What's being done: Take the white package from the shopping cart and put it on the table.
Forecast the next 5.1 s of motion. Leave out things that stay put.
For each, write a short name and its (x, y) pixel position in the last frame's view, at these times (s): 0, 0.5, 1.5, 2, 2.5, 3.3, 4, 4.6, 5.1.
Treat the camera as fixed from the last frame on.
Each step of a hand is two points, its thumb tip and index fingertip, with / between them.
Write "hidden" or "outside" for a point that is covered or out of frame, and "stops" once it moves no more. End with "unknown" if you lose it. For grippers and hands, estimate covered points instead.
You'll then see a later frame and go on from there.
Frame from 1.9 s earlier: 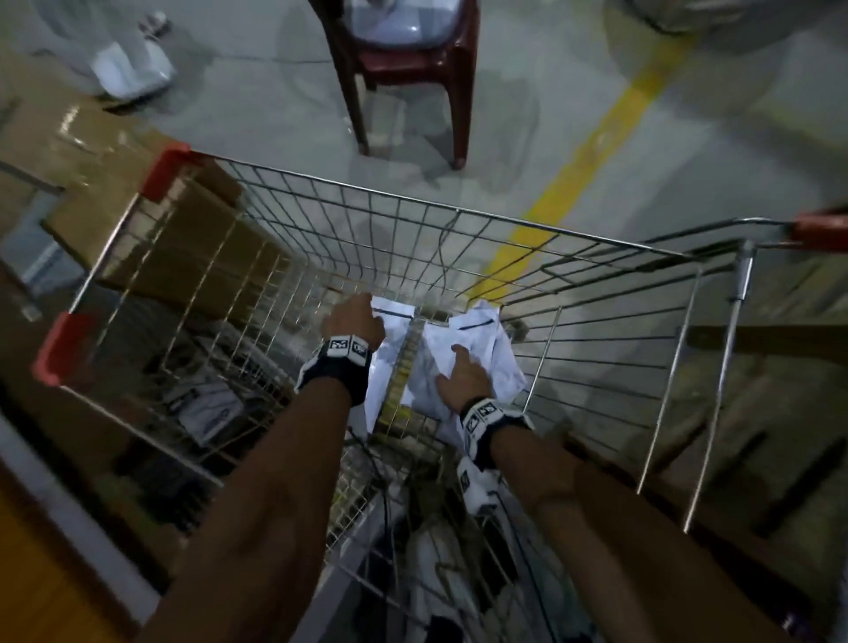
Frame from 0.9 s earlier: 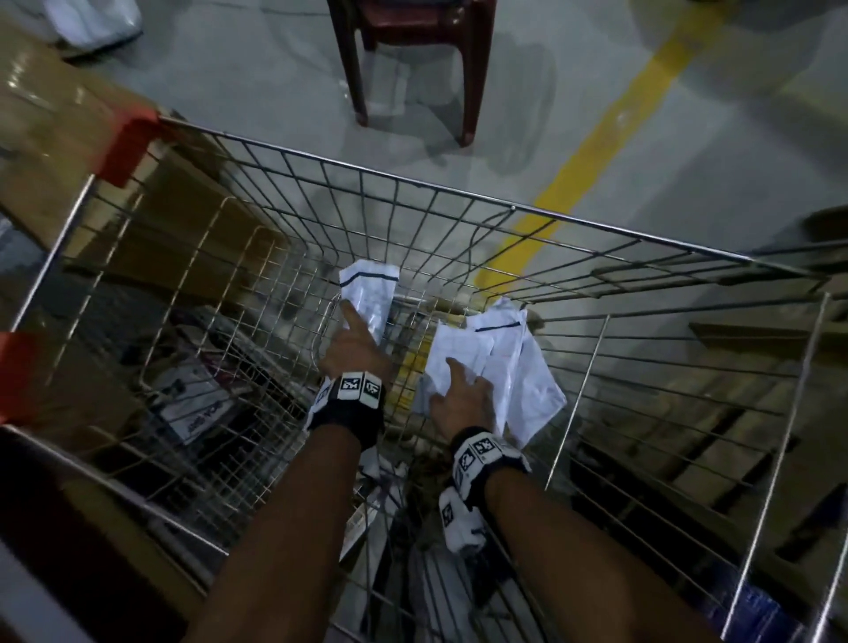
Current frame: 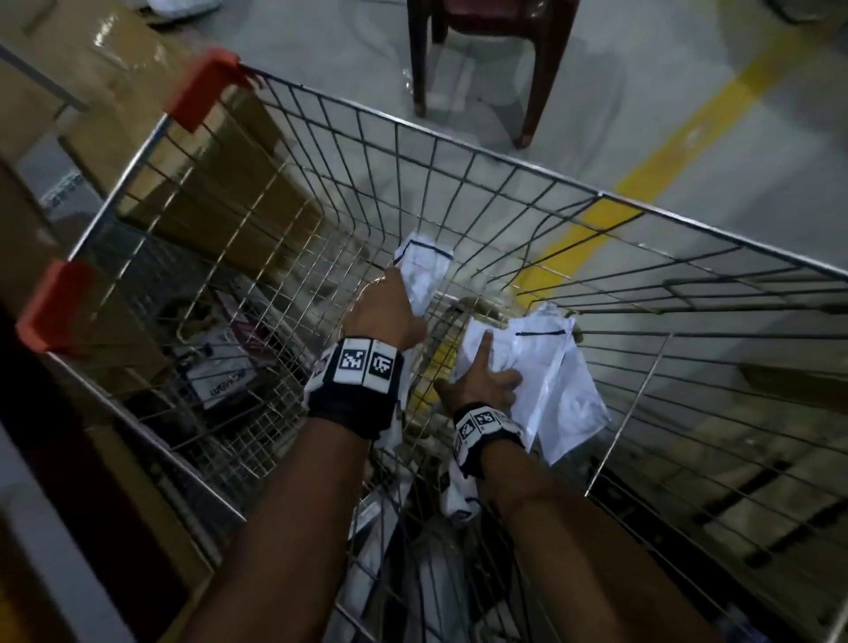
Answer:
long white package with black stripe: (419, 284) (435, 264) hidden hidden hidden hidden hidden hidden hidden
small white package: (482, 353) (539, 333) hidden hidden hidden hidden hidden hidden outside
left hand: (417, 324)/(395, 277) (427, 343)/(404, 263) unknown
right hand: (437, 378)/(493, 332) (494, 349)/(513, 327) unknown

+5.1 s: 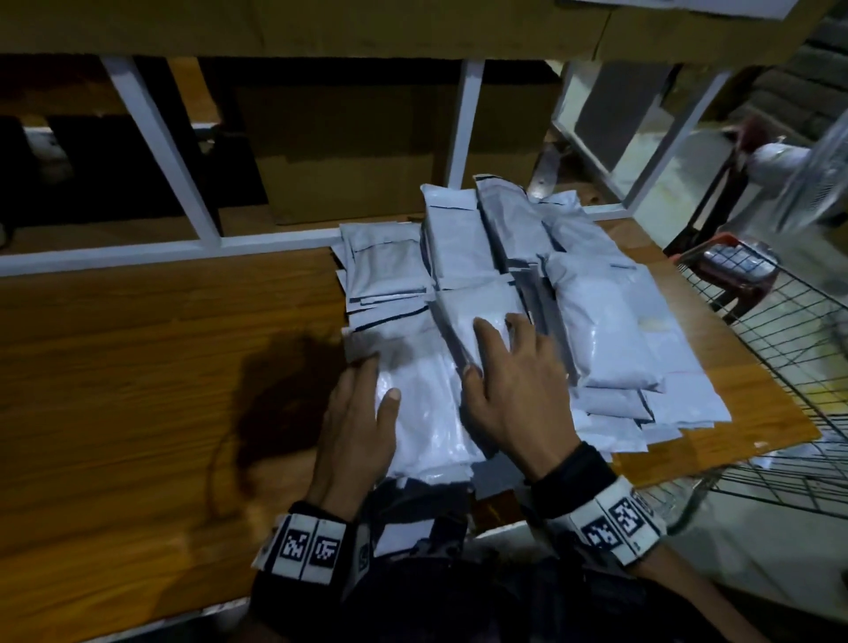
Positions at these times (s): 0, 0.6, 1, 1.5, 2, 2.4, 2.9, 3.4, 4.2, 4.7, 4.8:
small white package: (480, 321) (493, 339) (493, 339) (493, 339) hidden hidden hidden hidden hidden hidden hidden
flat white package with black stripe: (758, 431) (758, 431) (758, 431) (758, 431) (758, 431) (758, 431) (758, 431) (762, 420) (758, 427) (742, 409) (737, 406)
left hand: (393, 388)/(379, 356) (434, 384)/(428, 352) (574, 403)/(565, 361) outside outside outside (817, 334)/(813, 325) (761, 356)/(753, 350) (720, 410)/(714, 406) (699, 382)/(684, 360) (695, 378)/(685, 355)
right hand: (473, 372)/(482, 330) (505, 360)/(504, 328) (673, 384)/(675, 339) outside outside outside (791, 414)/(797, 411) (767, 424)/(769, 419) (797, 415)/(785, 412) (771, 405)/(763, 401) (765, 400)/(758, 397)

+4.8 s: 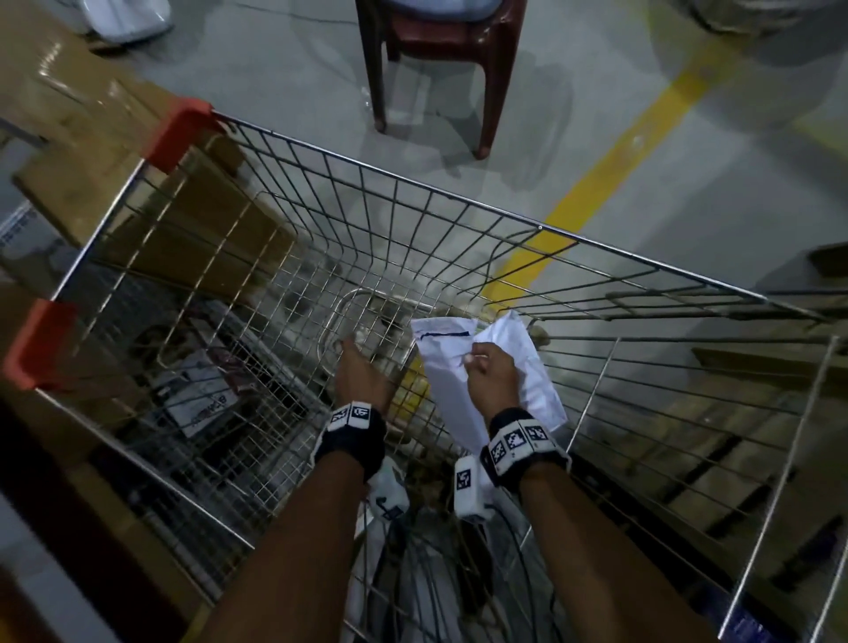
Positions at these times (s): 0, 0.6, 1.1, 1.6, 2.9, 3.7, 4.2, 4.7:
flat white package with black stripe: (449, 377) (453, 358) (458, 348) (457, 339) (403, 334) (394, 318) hidden hidden
crumpled white package: (531, 374) (515, 356) (506, 364) (507, 376) (461, 374) (493, 345) (715, 641) hidden
left hand: (371, 377)/(351, 334) (429, 361)/(410, 341) (464, 396)/(431, 341) (446, 366)/(425, 329) (422, 379)/(391, 313) (432, 384)/(380, 278) unknown
right hand: (473, 362)/(467, 355) (507, 371)/(505, 343) (519, 372)/(516, 347) (534, 361)/(520, 347) (439, 400)/(486, 356) (471, 380)/(523, 337) unknown

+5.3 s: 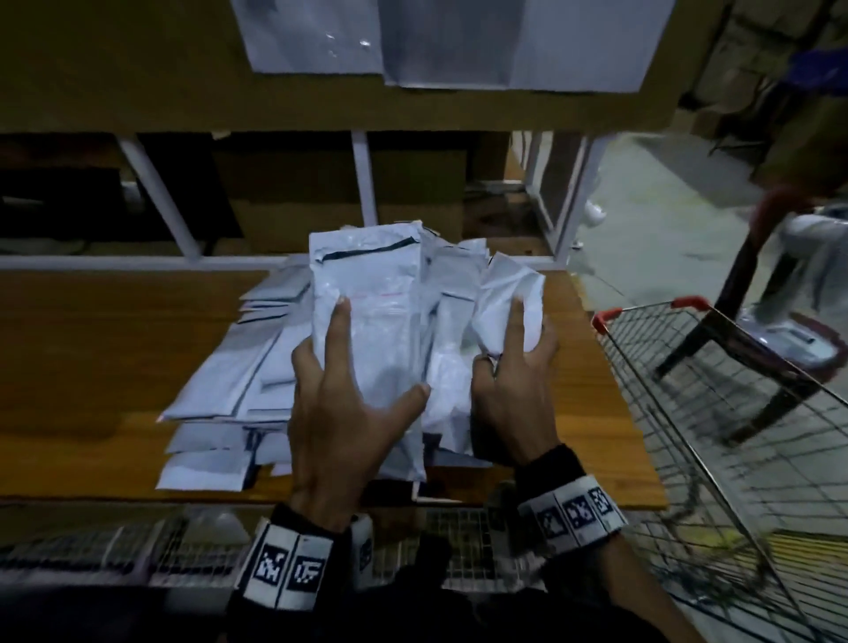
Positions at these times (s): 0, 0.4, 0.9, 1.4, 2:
flat white package with black stripe: (372, 331) (333, 292) (333, 255) (313, 232) (353, 254)
crumpled white package: (504, 325) (467, 328) (461, 314) (458, 304) (458, 304)
left hand: (428, 392)/(343, 300) (387, 348)/(311, 261) (379, 291)/(305, 223) (343, 246)/(293, 204) (362, 268)/(339, 256)
right hand: (485, 356)/(517, 293) (441, 342)/(474, 304) (447, 289)/(473, 265) (411, 268)/(421, 251) (407, 294)/(421, 279)

